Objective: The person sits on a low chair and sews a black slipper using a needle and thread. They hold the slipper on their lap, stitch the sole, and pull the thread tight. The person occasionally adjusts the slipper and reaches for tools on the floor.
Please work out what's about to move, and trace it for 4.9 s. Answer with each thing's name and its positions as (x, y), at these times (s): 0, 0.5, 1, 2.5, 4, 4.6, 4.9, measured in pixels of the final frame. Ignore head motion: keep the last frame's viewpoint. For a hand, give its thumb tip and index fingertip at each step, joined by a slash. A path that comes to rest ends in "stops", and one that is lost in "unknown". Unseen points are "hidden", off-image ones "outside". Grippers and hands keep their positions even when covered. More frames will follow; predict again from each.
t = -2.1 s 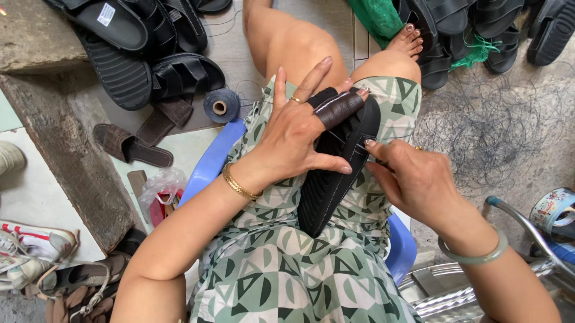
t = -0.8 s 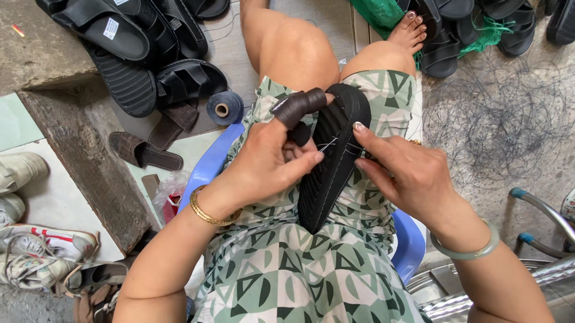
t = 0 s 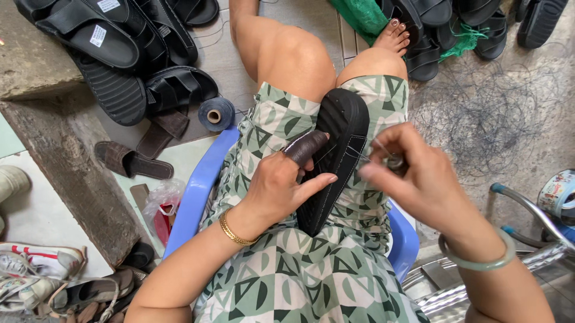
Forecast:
wooden-handled sewing awl: (390, 159) (376, 175) (488, 197) (486, 165) (409, 161) hidden hidden
sewing thread: (356, 153) (350, 152) (398, 173) (446, 134) (337, 145) (327, 140) (329, 137)
left hand: (332, 180)/(309, 167) (331, 177)/(319, 146) (351, 44)/(348, 50) (91, 100)/(83, 122) (343, 162)/(341, 89) (342, 172)/(346, 93) (344, 172)/(348, 93)
right hand: (362, 170)/(376, 154) (351, 168)/(358, 169) (460, 200)/(467, 201) (470, 146)/(465, 139) (403, 170)/(395, 138) (390, 169)/(369, 139) (387, 171)/(366, 137)

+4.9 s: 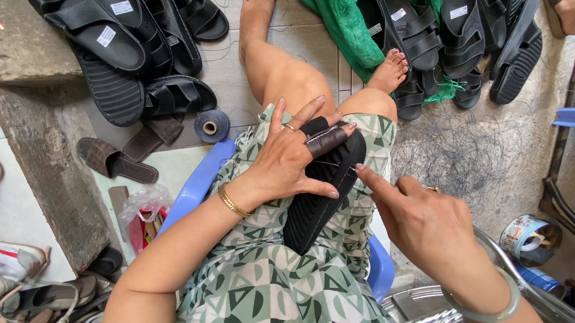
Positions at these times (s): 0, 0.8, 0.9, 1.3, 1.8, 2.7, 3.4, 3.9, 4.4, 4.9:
wooden-handled sewing awl: hidden (369, 179) (372, 180) (362, 175) (360, 178) (425, 204) (387, 184) (415, 187) (437, 200) (468, 217)
sewing thread: (329, 164) (327, 164) (328, 166) (335, 163) (331, 168) (379, 183) (355, 175) (365, 177) (348, 183) (329, 182)
left hand: (339, 198)/(350, 128) (337, 197)/(347, 131) (324, 166)/(314, 138) (325, 163)/(335, 154) (319, 170)/(315, 160) (344, 184)/(328, 152) (335, 201)/(334, 156) (321, 201)/(325, 156) (324, 199)/(305, 190) (308, 223)/(310, 225)
right hand: (378, 201)/(362, 168) (356, 186)/(362, 167) (361, 188)/(366, 158) (362, 181)/(358, 158) (356, 180)/(357, 156) (425, 212)/(412, 182) (370, 189)/(371, 183) (399, 168)/(402, 172) (360, 183)/(361, 184) (478, 218)/(470, 216)

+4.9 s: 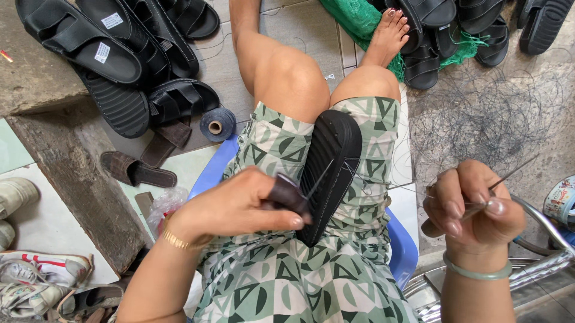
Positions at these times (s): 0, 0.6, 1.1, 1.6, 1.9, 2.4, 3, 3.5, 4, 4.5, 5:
black slipper: (329, 175) (329, 175) (329, 175) (326, 175) (322, 179) (320, 188) (320, 183) (329, 182) (335, 183) (328, 183) (331, 183)
wooden-handled sewing awl: (476, 205) (421, 190) (409, 181) (397, 171) (373, 166) (369, 171) (349, 163) (357, 168) (365, 173) (372, 178) (401, 84)
sewing thread: (320, 179) (366, 160) (319, 148) (328, 151) (345, 162) (346, 166) (317, 159) (329, 152) (369, 164) (350, 162) (342, 178)
left hand: (301, 225)/(306, 225) outside/(285, 26) (319, 174)/(313, 104) (341, 180)/(340, 117) (342, 181)/(339, 118) (337, 185)/(335, 126) (306, 160)/(315, 147) (346, 176)/(332, 123) (336, 195)/(328, 170) (334, 194)/(325, 147) (293, 247)/(289, 264)
right hand: (487, 206)/(479, 203) (401, 186)/(401, 191) (380, 186)/(361, 154) (394, 185)/(364, 154) (368, 174)/(360, 158) (362, 175)/(374, 172) (356, 164)/(343, 145) (388, 174)/(356, 144) (404, 156)/(406, 177) (352, 179)/(358, 176) (384, 63)/(390, 76)

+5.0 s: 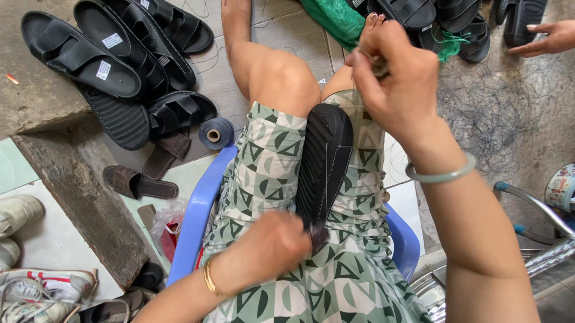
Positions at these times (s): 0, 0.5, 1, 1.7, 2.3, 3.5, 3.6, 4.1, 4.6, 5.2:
wooden-handled sewing awl: (379, 66) (360, 92) (348, 96) (383, 173) (373, 157) (358, 154) (358, 155) (457, 162) (382, 159) (382, 156)
sewing thread: (334, 161) (323, 143) (327, 145) (312, 139) (316, 138) (312, 143) (319, 141) (383, 148) (343, 150) (338, 136)
left hand: (293, 237)/(289, 253) (315, 201)/(319, 208) (315, 203)/(303, 218) (324, 177)/(313, 108) (332, 179)/(327, 106) (312, 154)/(310, 149) (321, 150)/(320, 143) (337, 159)/(320, 118) (327, 186)/(315, 155) (326, 187)/(310, 150)
right hand: (363, 49)/(369, 60) (324, 49)/(339, 51) (317, 55)/(335, 57) (374, 177)/(357, 149) (367, 164)/(346, 147) (348, 161)/(347, 134) (347, 161)/(343, 134) (450, 162)/(424, 133) (362, 158)/(358, 156) (354, 122)/(337, 113)

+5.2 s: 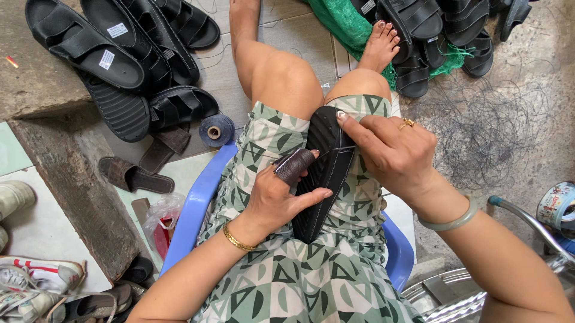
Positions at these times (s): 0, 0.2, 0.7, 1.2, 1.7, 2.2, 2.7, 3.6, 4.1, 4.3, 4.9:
black slipper: (325, 172) (325, 172) (327, 172) (325, 172) (326, 172) (328, 167) (328, 167) (328, 167) (328, 167) (328, 167) (332, 185)
wooden-handled sewing awl: (387, 164) (387, 163) (387, 161) (372, 157) (403, 230) (361, 209) (358, 206) (382, 191) (387, 188) (413, 184) (415, 216)
orange thread snips: hidden hidden hidden hidden hidden hidden hidden (369, 179) (388, 169) (420, 166) (424, 198)
sewing thread: (343, 142) (343, 146) (356, 143) (346, 152) (351, 173) (343, 166) (338, 175) hidden hidden hidden hidden
left hand: (328, 192)/(315, 154) (329, 191)/(316, 154) (328, 192)/(314, 156) (328, 193)/(315, 156) (309, 170)/(304, 152) (336, 250)/(346, 199) (316, 255)/(310, 267) (317, 145)/(282, 110) (318, 143)/(288, 108) (310, 146)/(287, 115) (382, 171)/(376, 164)
right hand: (361, 129)/(344, 119) (363, 136)/(343, 132) (364, 145)/(372, 150) (353, 140)/(356, 143) (382, 236)/(383, 226) (337, 201)/(349, 216) (340, 191)/(332, 207) (369, 181)/(376, 182) (386, 167)/(390, 172) (433, 160)/(432, 162) (443, 192)/(439, 172)

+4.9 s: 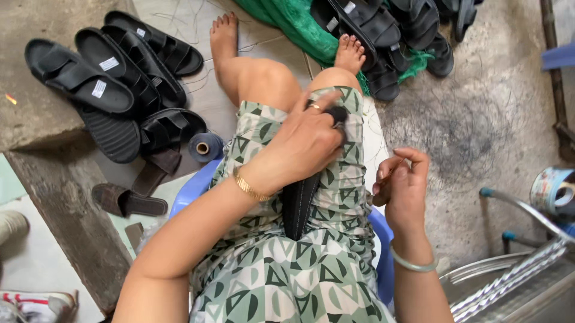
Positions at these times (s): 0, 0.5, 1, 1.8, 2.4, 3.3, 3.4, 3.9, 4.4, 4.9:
black slipper: (307, 179) (293, 183) (288, 186) (305, 167) (322, 171) (320, 170) (319, 170) (319, 169) (319, 169) (287, 135)
wooden-handled sewing awl: (383, 194) (350, 155) (350, 153) (324, 112) (414, 156) (407, 166) (406, 163) (383, 198) (397, 150) hidden
orange thread snips: (388, 175) hidden hidden (306, 96) (401, 138) (382, 148) (382, 148) (369, 181) hidden hidden
sewing thread: hidden hidden hidden (287, 141) (290, 147) (296, 156) (288, 157) hidden hidden hidden
left hand: (340, 148)/(333, 142) (345, 120)/(337, 123) (328, 118)/(314, 126) (275, 149)/(270, 142) (359, 137)/(358, 155) (361, 139)/(358, 158) (362, 140)/(362, 154) (196, 111)/(195, 116) (267, 154)/(269, 151) (231, 214)/(277, 221)
right hand: (403, 166)/(398, 149) (331, 145)/(339, 142) (335, 144)/(346, 152) (286, 112)/(300, 90) (390, 141)/(403, 116) (383, 154)/(390, 147) (380, 153)/(386, 147) (366, 178)/(367, 175) (395, 106)/(376, 112) (312, 227)/(322, 217)

